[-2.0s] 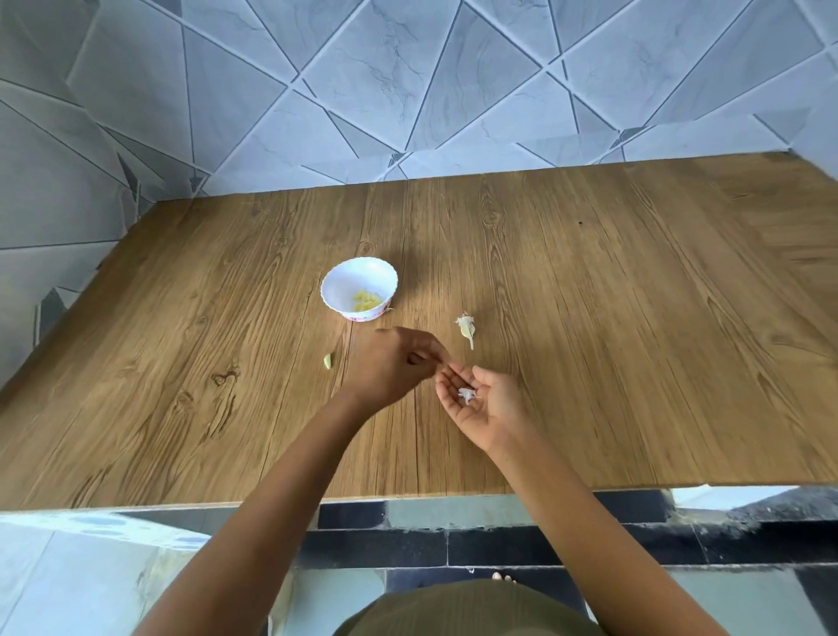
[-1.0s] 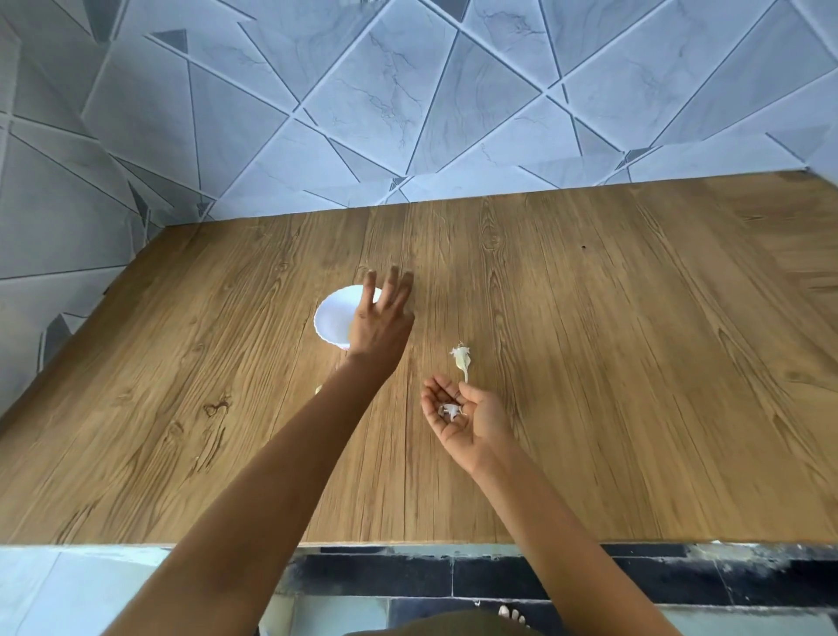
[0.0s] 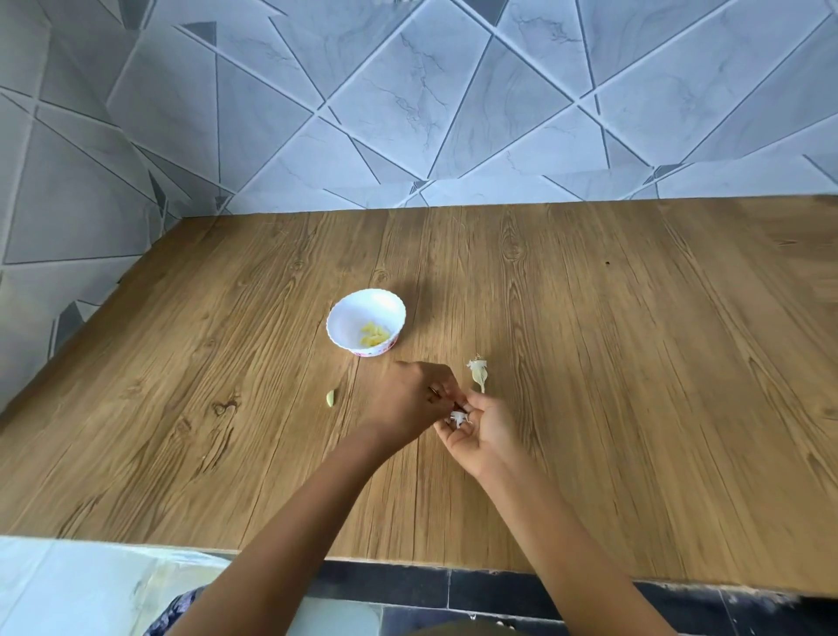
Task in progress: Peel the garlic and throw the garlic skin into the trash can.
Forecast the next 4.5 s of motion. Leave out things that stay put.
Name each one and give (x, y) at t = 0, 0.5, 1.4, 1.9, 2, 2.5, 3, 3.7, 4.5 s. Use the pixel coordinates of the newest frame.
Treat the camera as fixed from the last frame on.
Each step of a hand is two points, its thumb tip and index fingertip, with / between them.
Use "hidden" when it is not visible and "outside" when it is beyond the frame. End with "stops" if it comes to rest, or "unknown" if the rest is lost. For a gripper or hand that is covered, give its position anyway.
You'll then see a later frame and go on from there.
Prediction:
bunch of garlic skins: (460, 417) (445, 428) outside outside outside outside hidden hidden hidden
left hand: (442, 401)/(456, 400) (395, 401)/(404, 390) outside outside outside outside outside outside (257, 487)/(250, 446)
right hand: (455, 390)/(442, 386) (445, 399)/(429, 394) outside outside outside (187, 622)/outside outside outside (352, 487)/(380, 449)

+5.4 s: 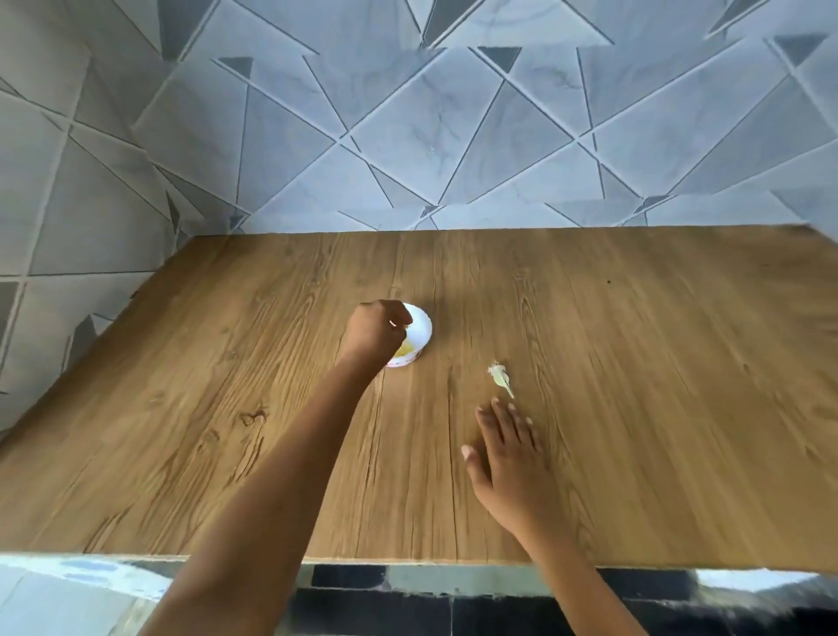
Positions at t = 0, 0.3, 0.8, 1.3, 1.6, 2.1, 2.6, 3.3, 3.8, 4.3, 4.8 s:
small garlic clove: hidden hidden hidden hidden hidden hidden (484, 352) (446, 435) (446, 449) (456, 440) (452, 436)
left hand: (388, 329)/(406, 322) (397, 328)/(409, 326) (499, 377)/(518, 381) (499, 364)/(508, 356) (496, 368)/(498, 367) (498, 370)/(507, 358) (480, 352)/(478, 357) (444, 432)/(444, 433) (441, 440)/(444, 442) (448, 441)/(453, 439) (445, 432)/(451, 446)
right hand: (471, 434)/(483, 423) (469, 440)/(480, 420) (521, 424)/(530, 395) (512, 370)/(508, 358) (499, 376)/(503, 361) (504, 384)/(504, 363) (507, 381)/(502, 365) (488, 433)/(495, 402) (472, 449)/(476, 426) (458, 447)/(453, 441) (461, 435)/(463, 443)

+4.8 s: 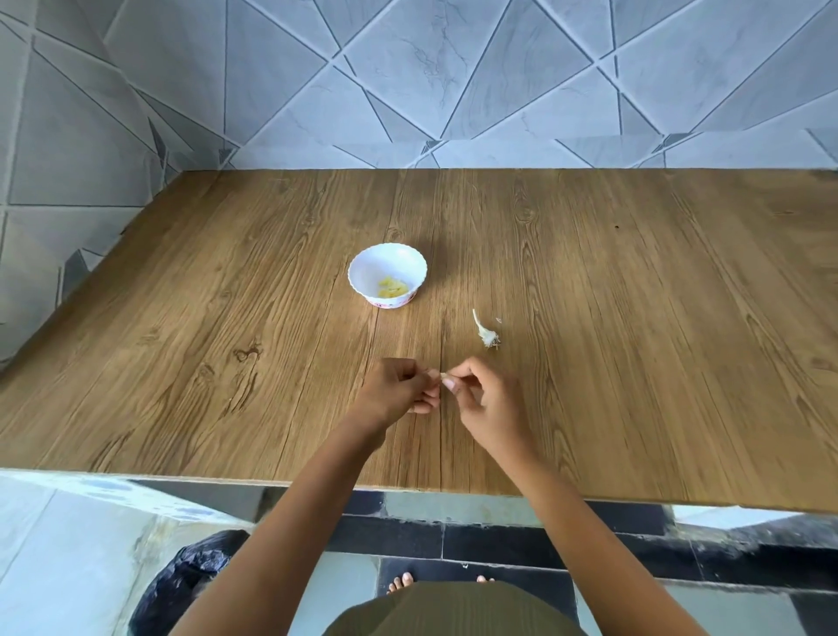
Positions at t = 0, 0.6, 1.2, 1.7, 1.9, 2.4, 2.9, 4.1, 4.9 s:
small garlic clove: (441, 376) (441, 369) (444, 371) (436, 370) (436, 370) (437, 369) (435, 368) (436, 365) (430, 359)
left hand: (434, 373)/(440, 386) (434, 366)/(440, 381) (437, 372)/(443, 375) (429, 374)/(431, 367) (432, 374)/(433, 365) (431, 373)/(437, 370) (422, 362)/(421, 366) (430, 365)/(430, 365) (425, 363)/(427, 355)
right hand: (450, 375)/(452, 383) (445, 372)/(441, 372) (445, 371)/(437, 377) (441, 367)/(439, 366) (440, 372)/(438, 368) (442, 373)/(438, 368) (440, 373)/(436, 365) (443, 369)/(438, 363) (439, 361)/(435, 361)

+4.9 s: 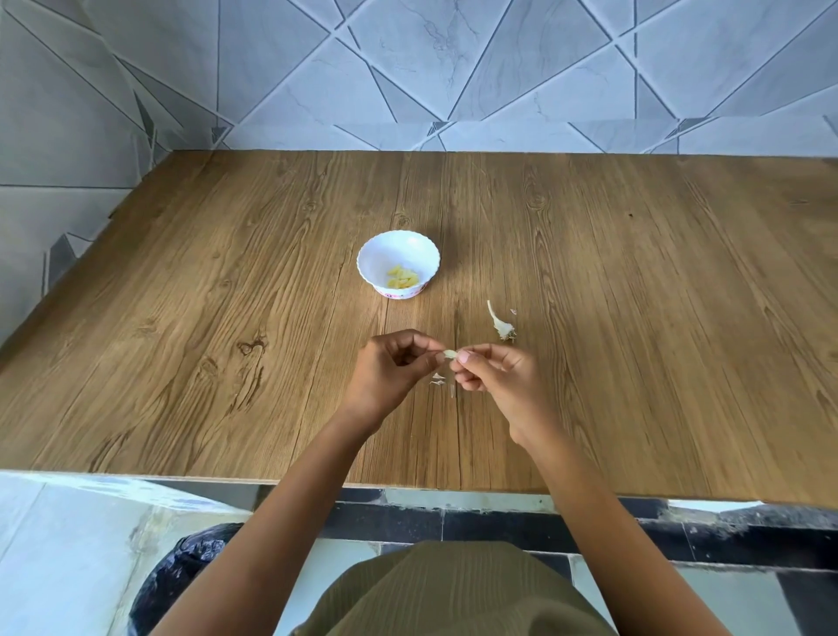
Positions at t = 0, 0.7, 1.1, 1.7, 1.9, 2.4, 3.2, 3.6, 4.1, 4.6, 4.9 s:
small garlic clove: (449, 354) (435, 341) (443, 354) (451, 353) (402, 330) (372, 318) stops
bunch of garlic skins: (437, 379) (437, 379) (437, 379) (437, 379) (437, 379) (437, 379) (481, 384) (506, 387) (531, 383) (584, 375) (576, 364)
left hand: (444, 358)/(446, 350) (426, 343)/(437, 355) (440, 359)/(438, 364) (445, 359)/(446, 355) (401, 330)/(400, 328) (430, 371)/(455, 358) (452, 388)/(460, 387) (498, 382)/(513, 383) (504, 345)/(514, 345) (510, 291)/(507, 297) (519, 290)/(512, 293)
right hand: (458, 356)/(454, 356) (458, 366)/(454, 365) (448, 352)/(442, 350) (458, 354)/(454, 354) (483, 374)/(485, 356) (500, 389)/(504, 370) (530, 363)/(515, 350) (509, 362)/(503, 365) (533, 354)/(511, 348) (587, 347)/(566, 336) (579, 337)/(559, 326)

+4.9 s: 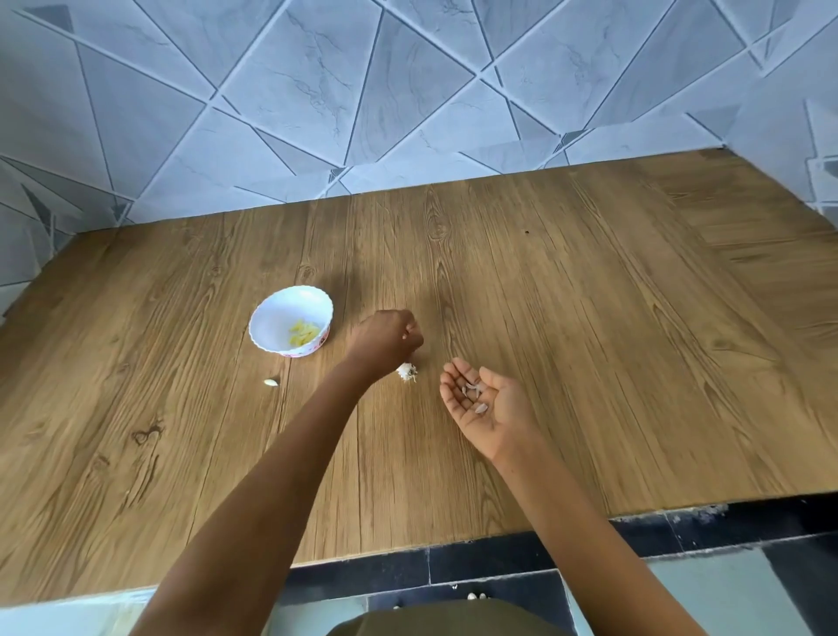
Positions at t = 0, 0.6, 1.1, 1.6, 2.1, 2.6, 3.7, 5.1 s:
bunch of garlic skins: (474, 396) (450, 400) (363, 451) outside outside hidden hidden hidden
left hand: (414, 329)/(411, 331) (429, 382)/(433, 376) (258, 489)/(257, 466) outside outside outside outside (261, 394)/(279, 387)
right hand: (471, 369)/(447, 363) (449, 374)/(424, 369) (350, 427)/(317, 432) outside outside outside outside (406, 431)/(425, 402)

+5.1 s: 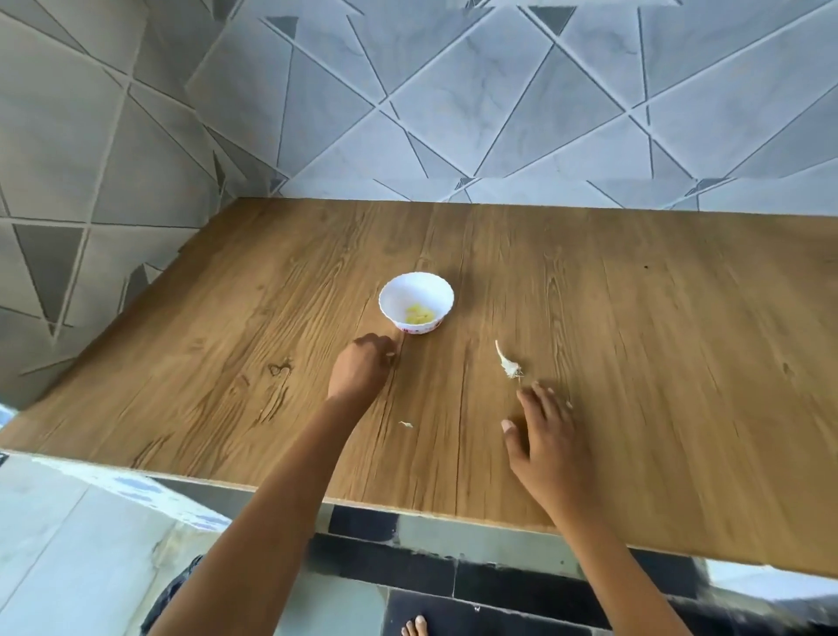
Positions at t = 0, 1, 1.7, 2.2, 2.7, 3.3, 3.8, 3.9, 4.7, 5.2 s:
garlic bulb with stem: (509, 366) (509, 368) (468, 378) (458, 385) (465, 390) (458, 385) (502, 351) (504, 353) (502, 360) (502, 360)
pointed garlic clove: hidden hidden hidden hidden hidden hidden (436, 373) (434, 377) (424, 402) (435, 396)
left hand: (378, 358)/(391, 356) (494, 370)/(518, 360) (449, 375)/(470, 368) (462, 390)/(457, 381) (464, 388)/(463, 384) (454, 384)/(455, 387) (434, 375)/(436, 372) (430, 379)/(432, 376) (419, 399)/(418, 402) (401, 392)/(410, 386)
right hand: (508, 421)/(524, 402) (512, 414)/(535, 378) (477, 376)/(474, 364) (464, 379)/(463, 367) (470, 381)/(468, 368) (467, 379)/(464, 367) (502, 339)/(504, 336) (498, 343)/(501, 339) (426, 404)/(421, 404) (441, 397)/(435, 395)

